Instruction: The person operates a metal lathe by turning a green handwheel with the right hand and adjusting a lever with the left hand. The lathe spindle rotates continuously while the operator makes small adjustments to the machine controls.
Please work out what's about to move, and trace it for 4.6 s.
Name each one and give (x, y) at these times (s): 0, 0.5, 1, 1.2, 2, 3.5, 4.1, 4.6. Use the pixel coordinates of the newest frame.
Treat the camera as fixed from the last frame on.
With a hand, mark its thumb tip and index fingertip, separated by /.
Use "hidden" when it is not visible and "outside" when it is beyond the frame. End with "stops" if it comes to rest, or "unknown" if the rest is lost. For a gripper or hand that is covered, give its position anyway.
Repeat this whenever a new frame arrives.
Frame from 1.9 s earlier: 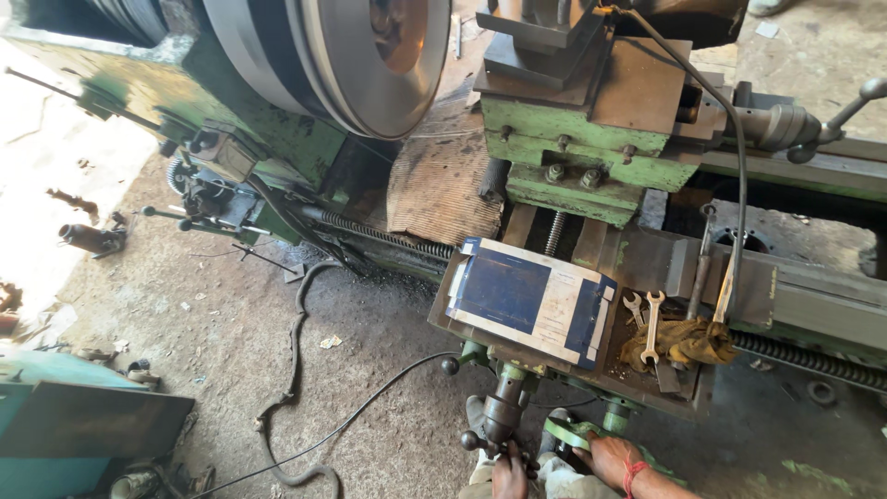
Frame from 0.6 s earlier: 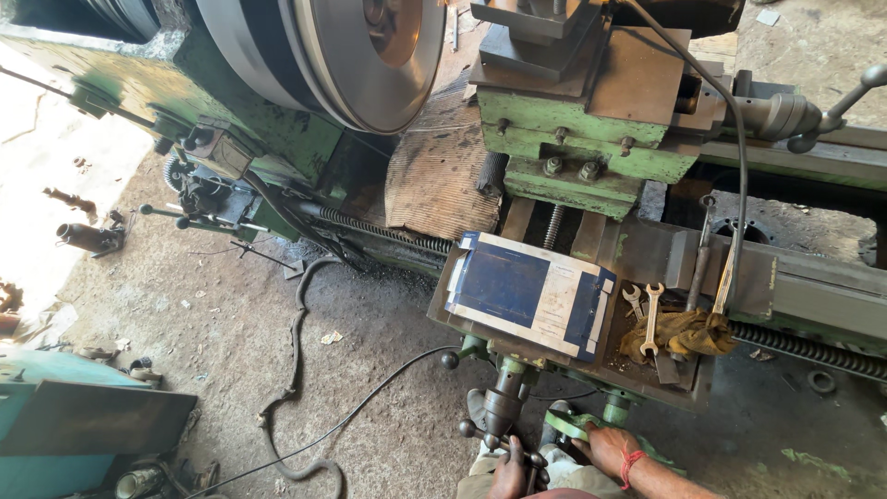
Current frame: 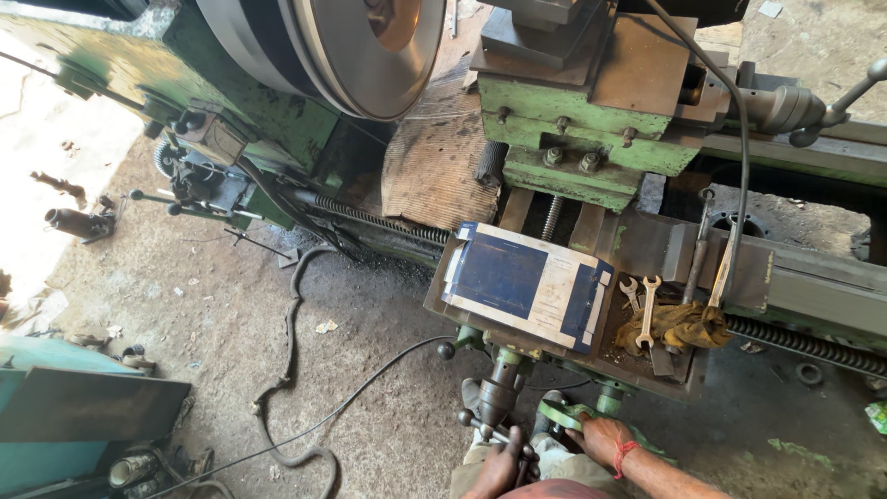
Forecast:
left hand: (520, 424)/(523, 448) (526, 470)/(471, 416) (510, 455)/(471, 412) (505, 452)/(471, 410) (512, 468)/(468, 417) (497, 464)/(493, 429) (490, 466)/(492, 432) (485, 464)/(484, 429)

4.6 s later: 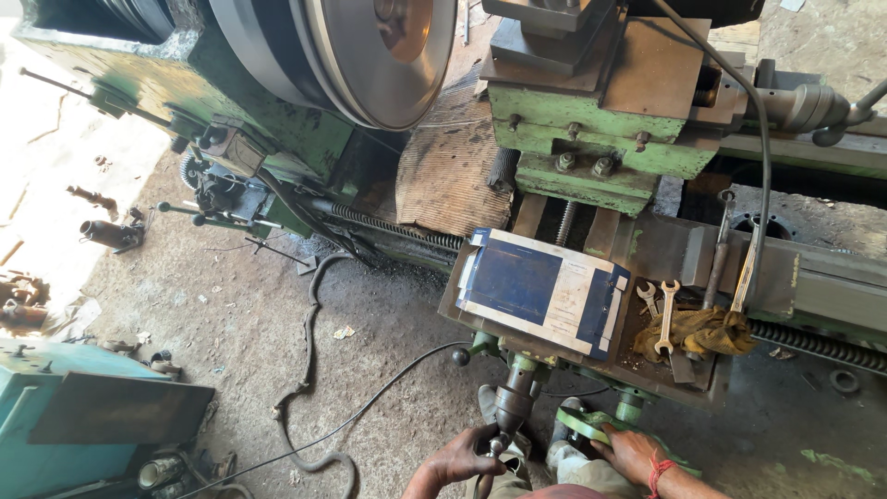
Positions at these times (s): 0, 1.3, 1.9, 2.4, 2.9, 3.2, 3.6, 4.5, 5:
steel ball crank handle: (498, 444) (512, 429) (511, 426) (507, 429) (507, 427) (507, 426) (507, 427) (508, 436) (508, 435)
left hand: (499, 470)/(499, 435) (508, 440)/(502, 431) (502, 441)/(498, 434) (500, 443)/(494, 434) (510, 449)/(494, 434) stops

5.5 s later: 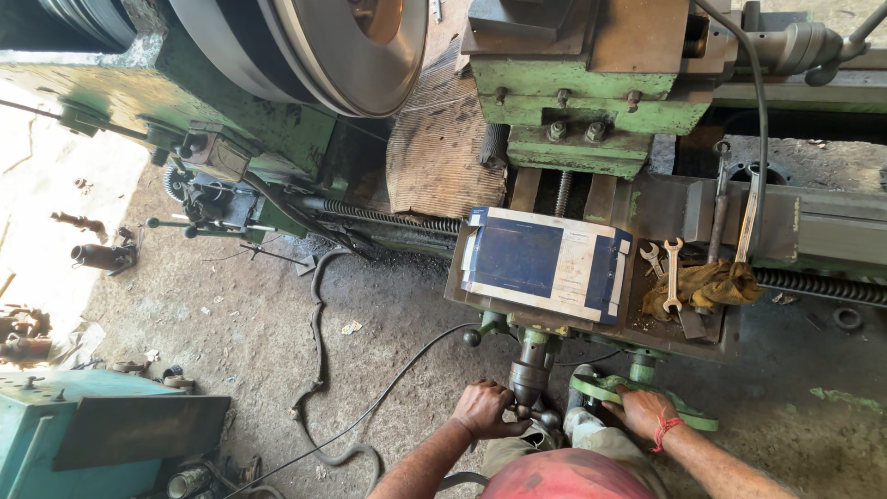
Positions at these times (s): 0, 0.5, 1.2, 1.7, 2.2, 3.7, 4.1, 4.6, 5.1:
left hand: (527, 426)/(502, 409) (515, 417)/(504, 404) (513, 412)/(508, 400) (513, 411)/(510, 400) (518, 412)/(514, 400) (543, 419)/(512, 394) (531, 414)/(507, 396) (527, 426)/(506, 406) (522, 419)/(509, 395)
right hand: (602, 403)/(620, 392) (603, 403)/(620, 391) (603, 405)/(621, 394) (604, 406)/(619, 393) (602, 404)/(619, 394) (602, 403)/(620, 393) (597, 400)/(615, 391) (596, 414)/(609, 411) (592, 403)/(607, 393)

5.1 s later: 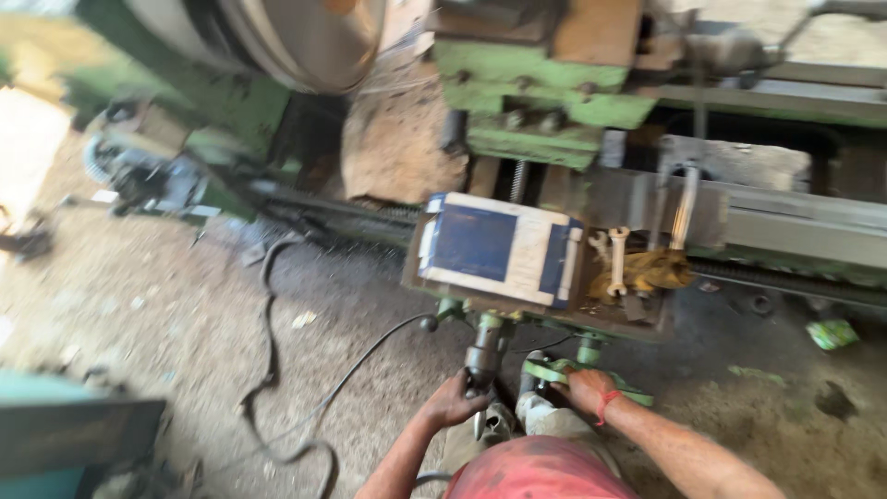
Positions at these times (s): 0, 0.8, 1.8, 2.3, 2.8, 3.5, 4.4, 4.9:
left hand: (484, 400)/(471, 379) (481, 406)/(481, 382) (467, 398)/(476, 377) (468, 398)/(481, 383) (491, 376)/(499, 383) (496, 384)/(507, 398) (497, 383)/(517, 399) (496, 386)/(515, 401)

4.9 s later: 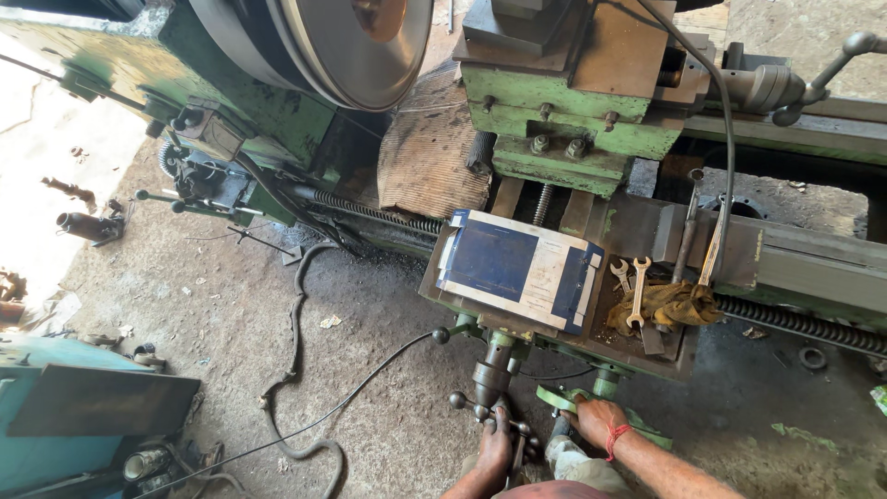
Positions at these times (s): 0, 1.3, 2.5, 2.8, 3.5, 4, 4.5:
left hand: (498, 405)/(517, 423) (503, 404)/(519, 430) (507, 447)/(464, 393) (502, 443)/(483, 405) (482, 437)/(479, 397) (483, 440)/(487, 404) (474, 437)/(480, 401)

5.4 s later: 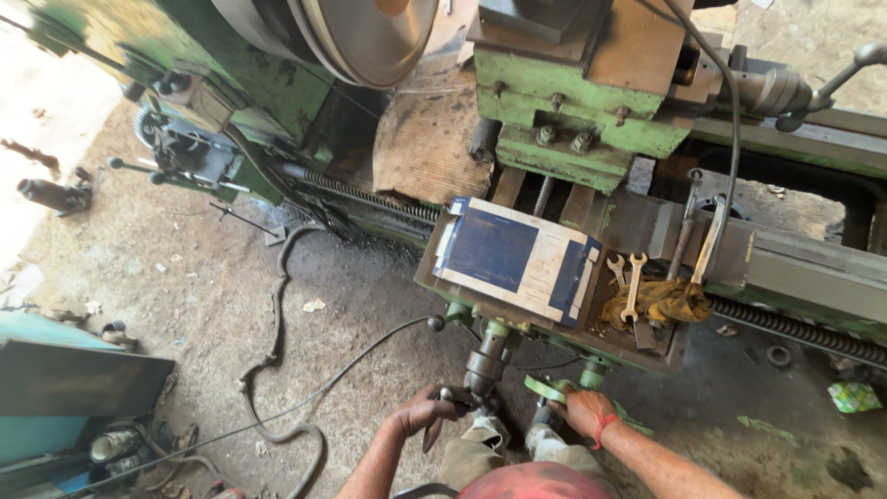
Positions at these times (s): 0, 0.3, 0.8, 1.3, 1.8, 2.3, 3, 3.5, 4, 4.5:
left hand: (453, 416)/(466, 396) (447, 415)/(466, 397) (448, 412)/(463, 400) (443, 403)/(451, 385) (471, 408)/(463, 398) (473, 409)/(460, 397) (471, 409)/(461, 397) (469, 406)/(461, 395) (466, 403)/(461, 392) (462, 398)/(463, 382)

